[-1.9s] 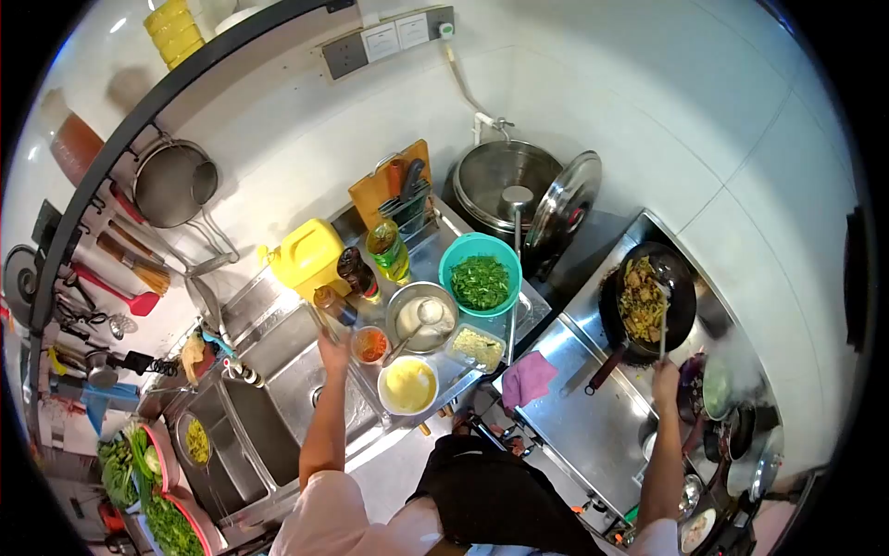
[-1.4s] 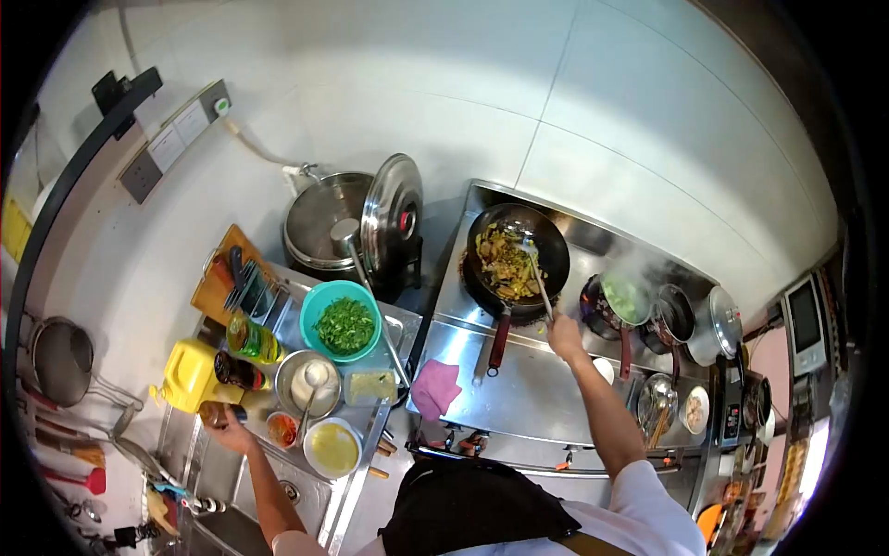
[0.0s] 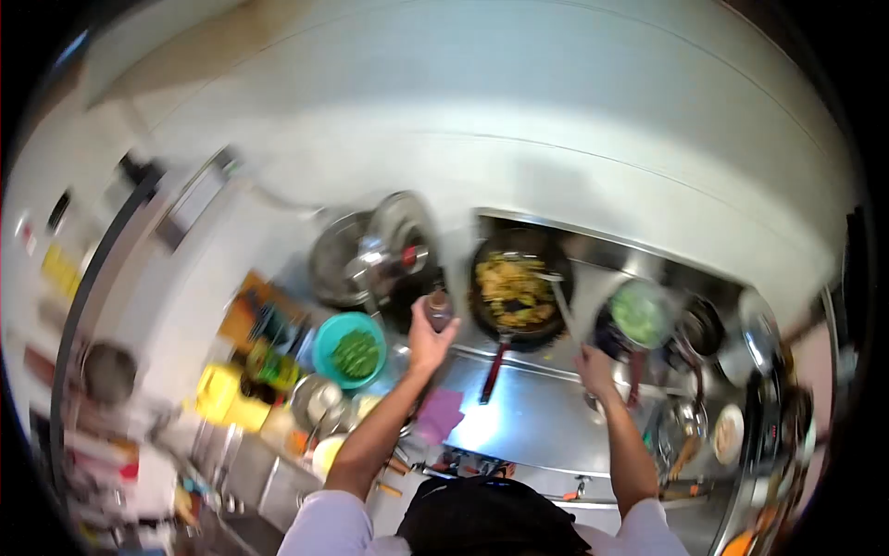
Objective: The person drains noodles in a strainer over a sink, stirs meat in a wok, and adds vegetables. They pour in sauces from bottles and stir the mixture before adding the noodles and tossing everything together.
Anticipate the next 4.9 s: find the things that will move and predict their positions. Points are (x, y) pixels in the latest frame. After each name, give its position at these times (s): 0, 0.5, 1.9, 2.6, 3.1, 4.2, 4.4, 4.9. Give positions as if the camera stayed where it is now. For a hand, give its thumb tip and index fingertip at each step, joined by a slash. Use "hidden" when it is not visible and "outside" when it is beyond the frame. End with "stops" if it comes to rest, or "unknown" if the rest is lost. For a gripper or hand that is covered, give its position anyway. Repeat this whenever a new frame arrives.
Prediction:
small brown seasoning bottle: (438, 307) (237, 428) (262, 426) stops
green and yellow labelled bottle: (272, 367) (272, 367) (396, 353) (507, 224) (453, 243) (285, 350) stops
dark sauce bottle with red label: (260, 391) (260, 391) (260, 391) (260, 391) (260, 391) (260, 391) (255, 385) (305, 375)
long metal spatula: (567, 316) (537, 332) (535, 338) (571, 298) (553, 310) (515, 317) (524, 324) (524, 324)
left hand: (454, 320)/(426, 296) (242, 416)/(220, 420) (375, 339)/(388, 331) (530, 224)/(514, 214) (457, 232)/(443, 225) (280, 380)/(262, 388) (260, 381)/(246, 390) (275, 373)/(280, 359)
right hand: (578, 355)/(581, 350) (551, 365)/(555, 345) (455, 342)/(456, 332) (567, 355)/(572, 338) (552, 351)/(557, 337) (517, 375)/(515, 367) (499, 370)/(496, 362) (365, 358)/(360, 364)

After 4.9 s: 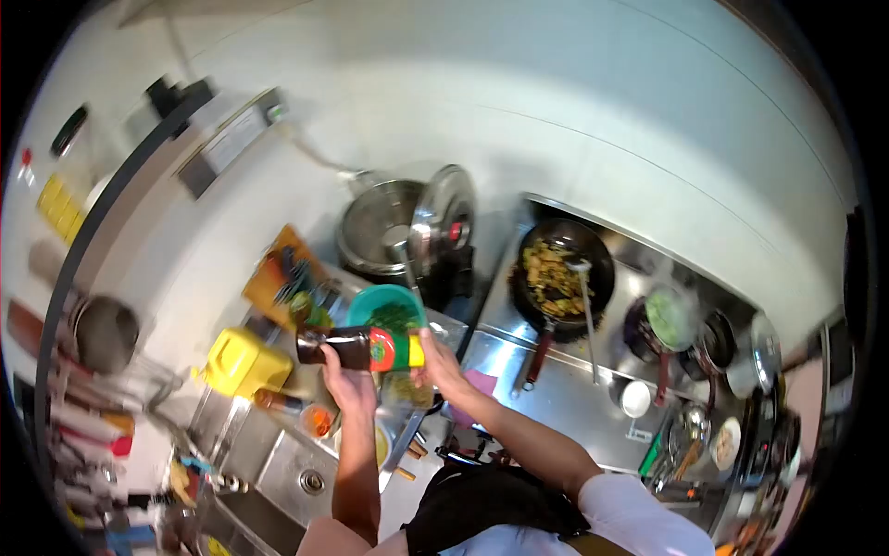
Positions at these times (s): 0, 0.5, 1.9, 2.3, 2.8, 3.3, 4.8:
dark sauce bottle with red label: (358, 349) (542, 259) (315, 341) (288, 360) stops
long metal spatula: (589, 320) (599, 303) (580, 305) (580, 320) (598, 303) (597, 281) (628, 305)
handful of chopped greens: hidden hidden hidden hidden hidden (389, 331) (513, 288)
left hand: (326, 345)/(328, 329) (546, 255)/(532, 238) (328, 331)/(309, 327) (287, 347)/(269, 349) (306, 369)/(282, 367) (406, 344)/(398, 333) (511, 271)/(512, 273)
right hand: (430, 333)/(416, 339) (595, 344)/(606, 336) (552, 333)/(559, 314) (600, 354)/(599, 346) (622, 329)/(618, 325) (621, 303)/(616, 305) (661, 330)/(651, 317)

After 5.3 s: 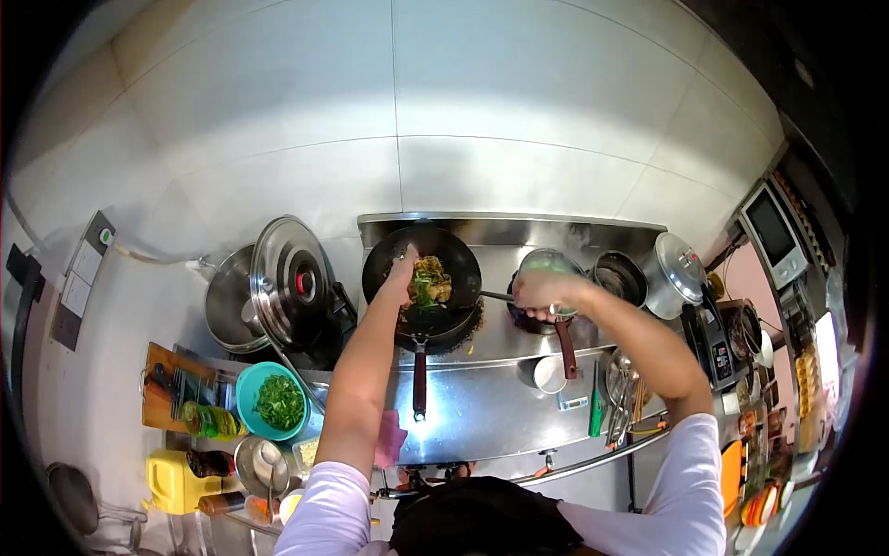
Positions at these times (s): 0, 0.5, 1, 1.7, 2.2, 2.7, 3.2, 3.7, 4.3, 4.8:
long metal spatula: (495, 295) (450, 282) (455, 303) (428, 277) (468, 328) (456, 336) (478, 355) (475, 326) (424, 309) (450, 293)
black wok with red handle: (421, 279) (421, 279) (421, 279) (421, 281) (425, 274) (423, 286) (419, 301) (418, 282) stops
handful of chopped greens: (421, 289) (418, 307) hidden hidden hidden hidden hidden hidden hidden hidden
left hand: (417, 248)/(399, 258) (397, 280)/(403, 280) (405, 265)/(408, 261) (433, 377)/(428, 378) (441, 380)/(435, 390) (437, 396)/(431, 410) (435, 404)/(428, 417) (434, 381)/(430, 390) (428, 384)/(423, 379) (427, 383)/(425, 381)
right hand: (519, 300)/(523, 308) (484, 299)/(476, 292) (491, 317)/(492, 319) (470, 293)/(460, 287) (523, 363)/(515, 354) (503, 367)/(496, 356) (519, 369)/(511, 359) (535, 335)/(526, 327) (466, 325)/(462, 319) (497, 297)/(485, 286)

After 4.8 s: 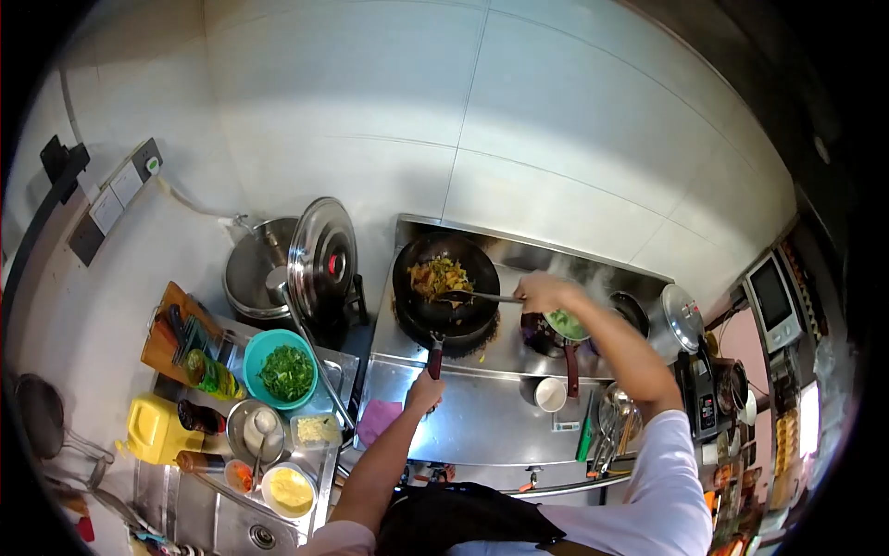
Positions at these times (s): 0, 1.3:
long metal spatula: (485, 296) (477, 279)
right hand: (527, 306)/(517, 295) (497, 297)/(494, 297)

